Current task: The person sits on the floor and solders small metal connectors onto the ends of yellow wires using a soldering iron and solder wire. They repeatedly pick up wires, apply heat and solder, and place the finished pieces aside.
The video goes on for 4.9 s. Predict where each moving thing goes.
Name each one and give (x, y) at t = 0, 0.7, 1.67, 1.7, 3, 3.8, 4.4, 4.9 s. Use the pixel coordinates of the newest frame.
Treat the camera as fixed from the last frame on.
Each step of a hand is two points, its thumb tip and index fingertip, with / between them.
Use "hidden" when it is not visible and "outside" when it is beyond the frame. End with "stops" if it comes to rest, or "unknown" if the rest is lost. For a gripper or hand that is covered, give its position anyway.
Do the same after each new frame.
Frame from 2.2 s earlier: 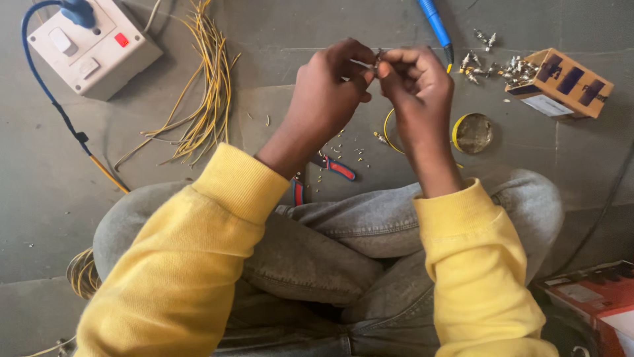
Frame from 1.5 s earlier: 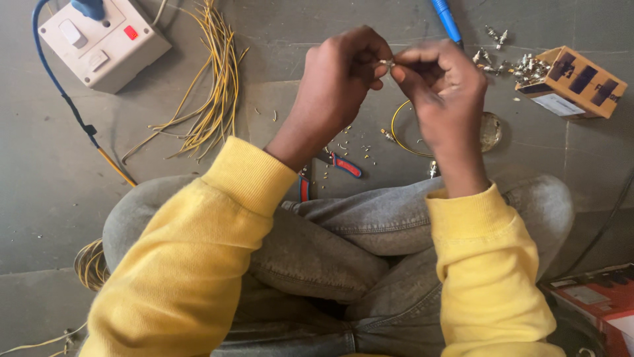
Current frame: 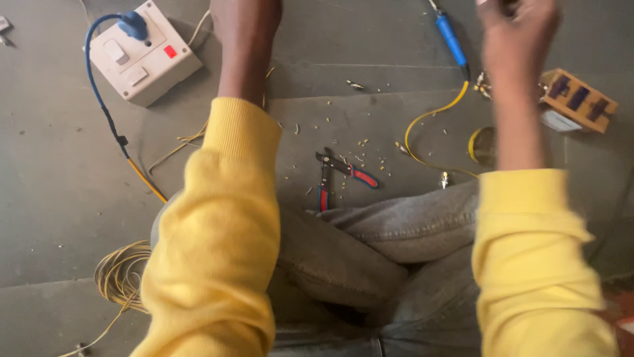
blue soldering iron: (448, 34) (448, 34) (448, 34) (448, 34) outside outside outside outside
short yellow wire: hidden (239, 81) (359, 32) (363, 29) (336, 89) (358, 73) (311, 101) (289, 94)
left hand: outside (237, 67)/(211, 57) outside outside (382, 21)/(377, 16) (388, 33)/(387, 41) (350, 44)/(345, 40) (336, 37)/(340, 35)
right hand: (486, 7)/(489, 10) (488, 68)/(489, 65) (404, 64)/(398, 60) (404, 62)/(399, 59) outside outside outside outside

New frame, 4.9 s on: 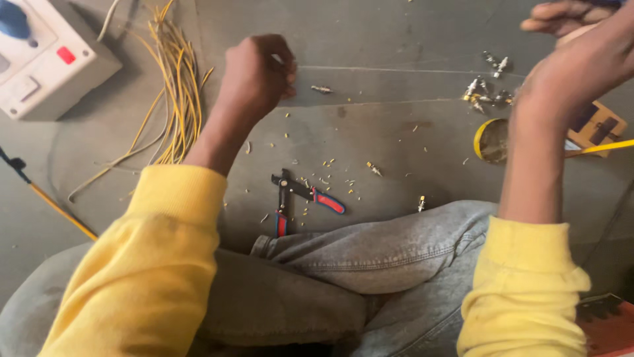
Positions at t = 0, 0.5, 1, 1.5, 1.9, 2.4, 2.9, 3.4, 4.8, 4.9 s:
blue soldering iron: (504, 36) (400, 55) (407, 50) (391, 53) (394, 51) (385, 52) (377, 54) (374, 54) (342, 71) (339, 73)
short yellow wire: (231, 142) (213, 125) (219, 115) (220, 114) (216, 125) (217, 119) (218, 121) stops
left hand: (287, 69)/(292, 67) (300, 75)/(296, 71) (304, 76)/(297, 72) (296, 74)/(294, 70) (305, 74)/(293, 67) (297, 71)/(295, 66) (294, 69)/(292, 66) (299, 73)/(297, 68) (295, 70)/(292, 67) (295, 67)/(291, 65)
right hand: (624, 1)/(582, 5) (469, 31)/(450, 49) (481, 29)/(457, 48) (460, 22)/(460, 29) (466, 17)/(468, 23) (449, 20)/(456, 12) (435, 27)/(449, 8) (431, 28)/(448, 6) (378, 51)/(408, 15) (373, 48)/(398, 27)

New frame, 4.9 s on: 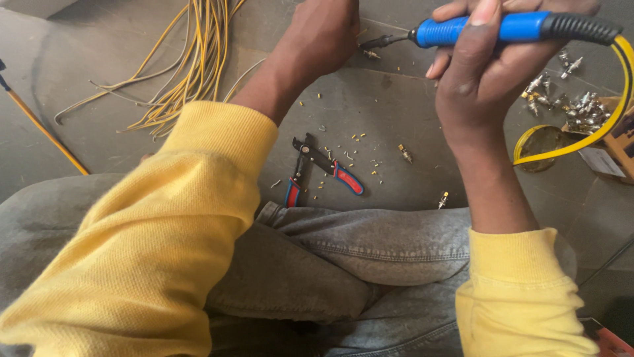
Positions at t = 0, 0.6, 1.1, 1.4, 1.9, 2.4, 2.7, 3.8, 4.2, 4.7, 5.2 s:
blue soldering iron: (449, 32) (441, 38) (430, 40) (436, 36) (426, 41) (426, 40) (477, 19) outside outside outside (443, 4)
right hand: (483, 13)/outside (469, 7)/(498, 24) (457, 16)/(490, 20) (466, 6)/(494, 21) (454, 19)/(485, 23) (454, 19)/(477, 28) outside outside outside outside (406, 46)/(396, 31)

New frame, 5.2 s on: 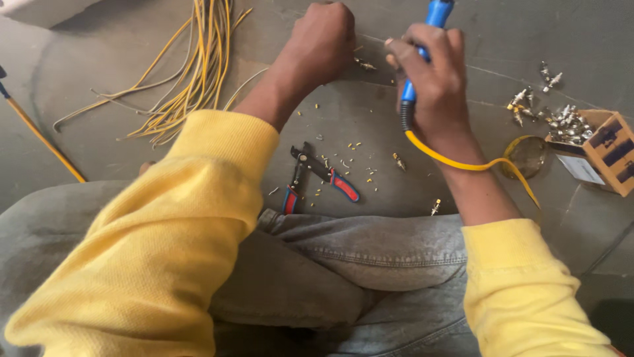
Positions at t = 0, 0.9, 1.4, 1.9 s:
blue soldering iron: (434, 20) (415, 31) stops
short yellow wire: (252, 77) (242, 88) (252, 71) (248, 73)
left hand: (345, 37)/(342, 40) (349, 45)/(352, 45) (341, 41)/(340, 46) (345, 61)/(341, 56)
right hand: (400, 57)/(390, 43) (375, 74)/(381, 66) stops

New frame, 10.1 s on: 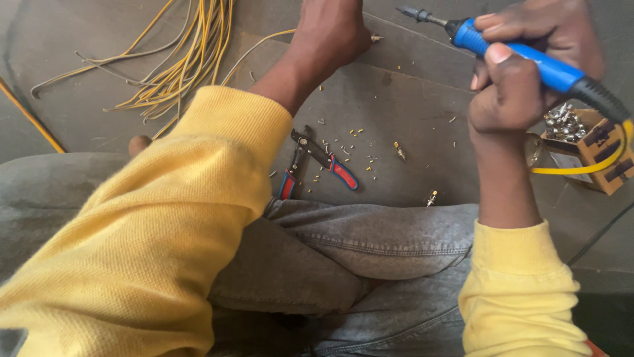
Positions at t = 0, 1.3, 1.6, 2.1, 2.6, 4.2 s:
blue soldering iron: (495, 48) (458, 87) (523, 6) outside stops
left hand: (359, 26)/(358, 5) (355, 29)/(348, 11) (351, 29)/(348, 5) (348, 30)/(345, 24) (349, 32)/(344, 26) (345, 33)/(339, 22)
right hand: (504, 46)/(507, 25) (439, 75)/(443, 64) (525, 16)/outside (550, 6)/(512, 5) outside/(489, 3) outside

